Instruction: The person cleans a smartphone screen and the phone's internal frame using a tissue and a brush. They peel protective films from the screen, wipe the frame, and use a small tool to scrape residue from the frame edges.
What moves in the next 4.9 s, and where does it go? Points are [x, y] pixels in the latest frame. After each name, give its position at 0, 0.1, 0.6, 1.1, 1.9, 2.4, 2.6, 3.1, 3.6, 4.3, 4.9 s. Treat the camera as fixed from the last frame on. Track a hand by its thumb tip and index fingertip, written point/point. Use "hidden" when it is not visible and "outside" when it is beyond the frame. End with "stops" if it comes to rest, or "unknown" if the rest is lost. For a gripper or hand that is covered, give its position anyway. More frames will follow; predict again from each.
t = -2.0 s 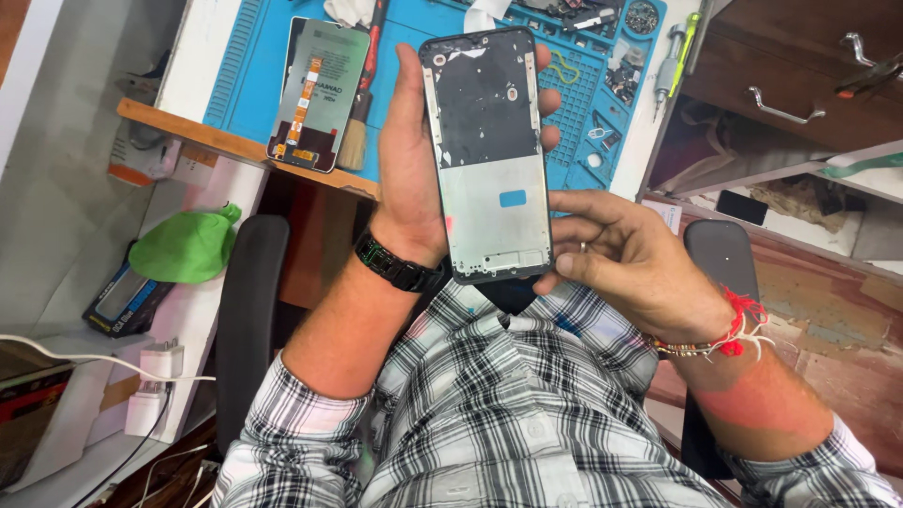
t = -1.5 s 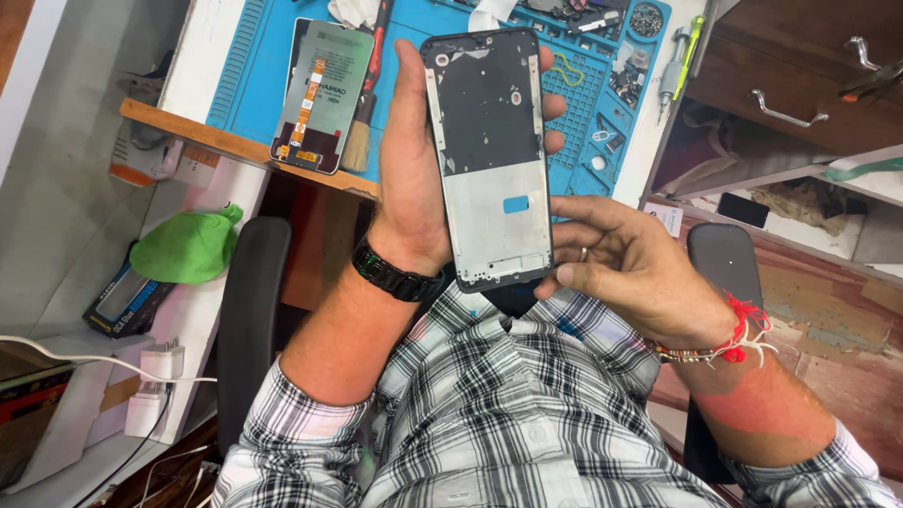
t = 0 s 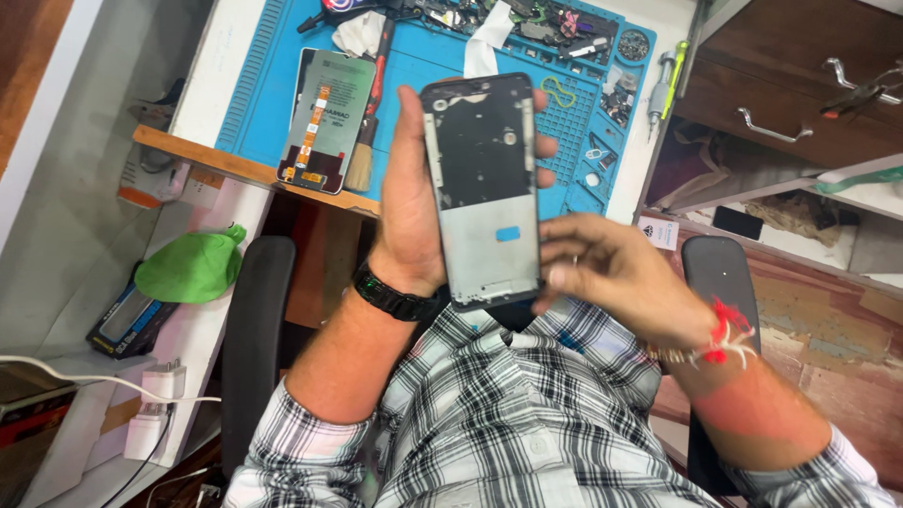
black and silver phone frame: [483, 190] [462, 189] [462, 167] [504, 198] [536, 213] [536, 216] [536, 216] [538, 218] stops
left hand: [391, 92]/[519, 103] [382, 102]/[489, 97] [372, 133]/[414, 107] [425, 144]/[480, 156] [456, 176]/[514, 180] [459, 178]/[517, 181] [459, 178]/[516, 175] [461, 179]/[519, 176] [462, 180]/[515, 196] [461, 184]/[519, 186] [460, 181]/[523, 187]
right hand: [556, 273]/[537, 238] [558, 216]/[548, 195] [518, 126]/[535, 122] [525, 150]/[531, 131] [488, 206]/[482, 189] [486, 208]/[480, 194] [486, 211]/[481, 198] [485, 216]/[483, 201] [481, 206]/[480, 192] [487, 206]/[483, 193] [488, 217]/[484, 204]

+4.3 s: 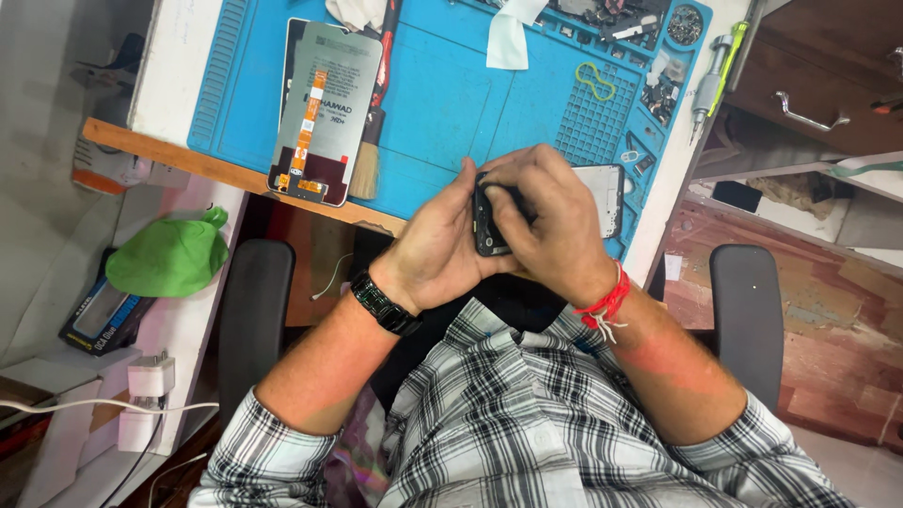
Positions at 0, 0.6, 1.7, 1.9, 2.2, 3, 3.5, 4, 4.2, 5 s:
left hand: [462, 158]/[530, 161] [462, 155]/[534, 163] [465, 162]/[529, 176] [463, 159]/[531, 174] [462, 160]/[530, 175] [462, 159]/[524, 179] stops

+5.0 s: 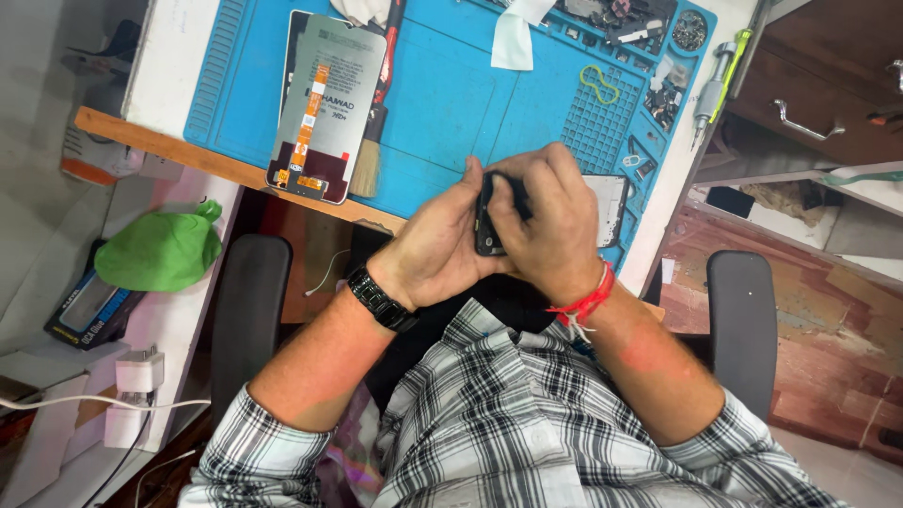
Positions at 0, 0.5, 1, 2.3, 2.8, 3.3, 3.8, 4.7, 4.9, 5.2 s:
black and silver phone frame: [550, 213] [552, 214] [552, 212] [552, 210] [551, 212] [547, 206] [550, 202] [548, 190] stops
left hand: [469, 158]/[530, 181] [471, 159]/[541, 169] [468, 162]/[538, 167] [468, 155]/[540, 160] [466, 164]/[532, 170] [465, 154]/[536, 154] [468, 155]/[539, 153] [460, 152]/[533, 143] stops
right hand: [495, 181]/[497, 172] [500, 180]/[505, 174] [506, 177]/[516, 172] [498, 180]/[505, 169] [494, 189]/[500, 178] [507, 178]/[516, 170] [495, 184]/[506, 177] [496, 186]/[506, 181] [505, 174]/[517, 170] [505, 179]/[514, 169]

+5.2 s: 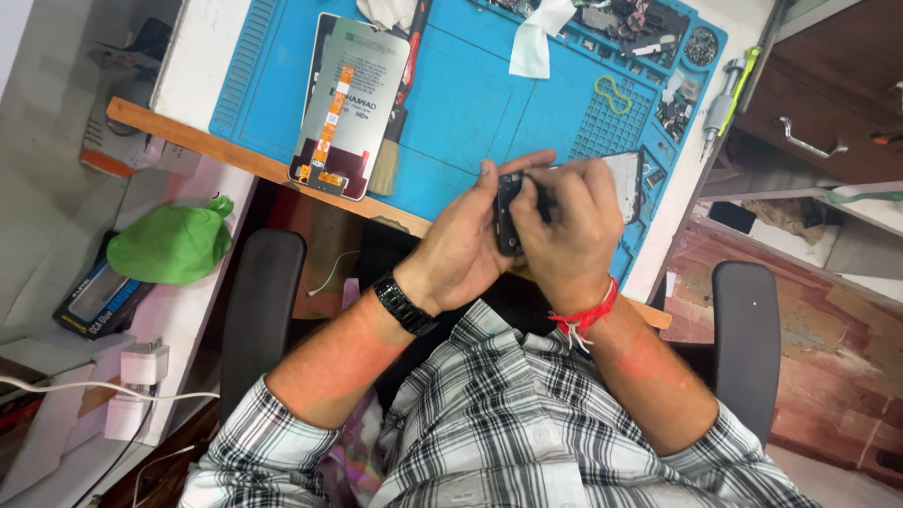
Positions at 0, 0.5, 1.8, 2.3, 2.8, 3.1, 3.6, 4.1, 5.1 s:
right hand: [523, 186]/[533, 177] [513, 190]/[518, 176] [514, 192]/[520, 182] [520, 187]/[530, 172] [539, 183]/[548, 172] [531, 192]/[531, 169] [511, 193]/[522, 186] [519, 203]/[530, 186] [538, 337]/[543, 323]

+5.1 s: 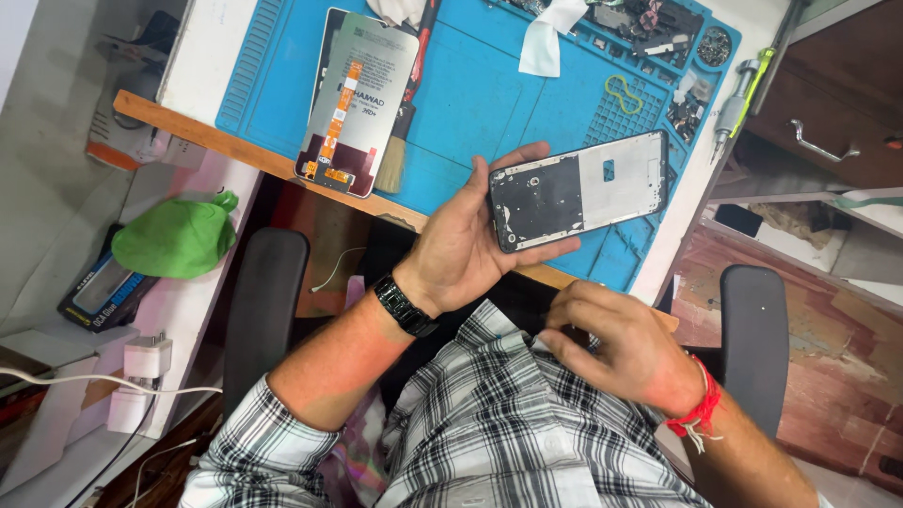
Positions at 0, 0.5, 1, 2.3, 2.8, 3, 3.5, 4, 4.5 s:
black and silver phone frame: [578, 190] [583, 194] [584, 193] [581, 192] [582, 191] [585, 195] [586, 205] [579, 214] [581, 205]
red-handled brush: hidden hidden hidden [444, 61] [611, 23] [701, 34] [821, 185] [681, 260] [541, 293]
left hand: [473, 152]/[549, 150] [474, 152]/[553, 150] [476, 154]/[552, 153] [499, 147]/[561, 146] [495, 145]/[559, 147] [491, 144]/[561, 147] [500, 150]/[567, 156] [504, 158]/[572, 166] [508, 147]/[573, 154]
right hand: [544, 340]/[549, 325] [550, 306]/[546, 274] [602, 261]/[608, 233] [476, 45]/[459, 18] outside [699, 27]/outside [704, 128]/[686, 115] [581, 215]/[578, 205] [546, 268]/[542, 247]

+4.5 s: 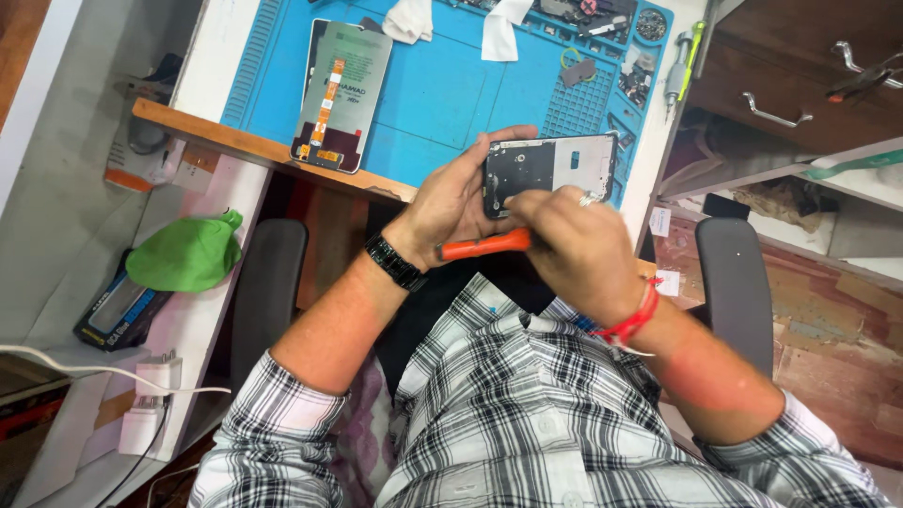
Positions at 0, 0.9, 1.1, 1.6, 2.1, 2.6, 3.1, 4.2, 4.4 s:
black and silver phone frame: [550, 175] [546, 167] [546, 168] [548, 166] [547, 167] [546, 173] [551, 172] [560, 192] [559, 187]
red-handled brush: [519, 241] [522, 247] [532, 212] [486, 201] [506, 307] [645, 147] [546, 221] [576, 227] [699, 193]
right hand: [526, 232]/[516, 205] [515, 253]/[511, 228] [518, 219]/[527, 191] [497, 218]/[496, 187] [502, 321]/[478, 286] [624, 136]/[604, 127] [529, 214]/[525, 212] [554, 220]/[552, 195] [650, 180]/[653, 164]

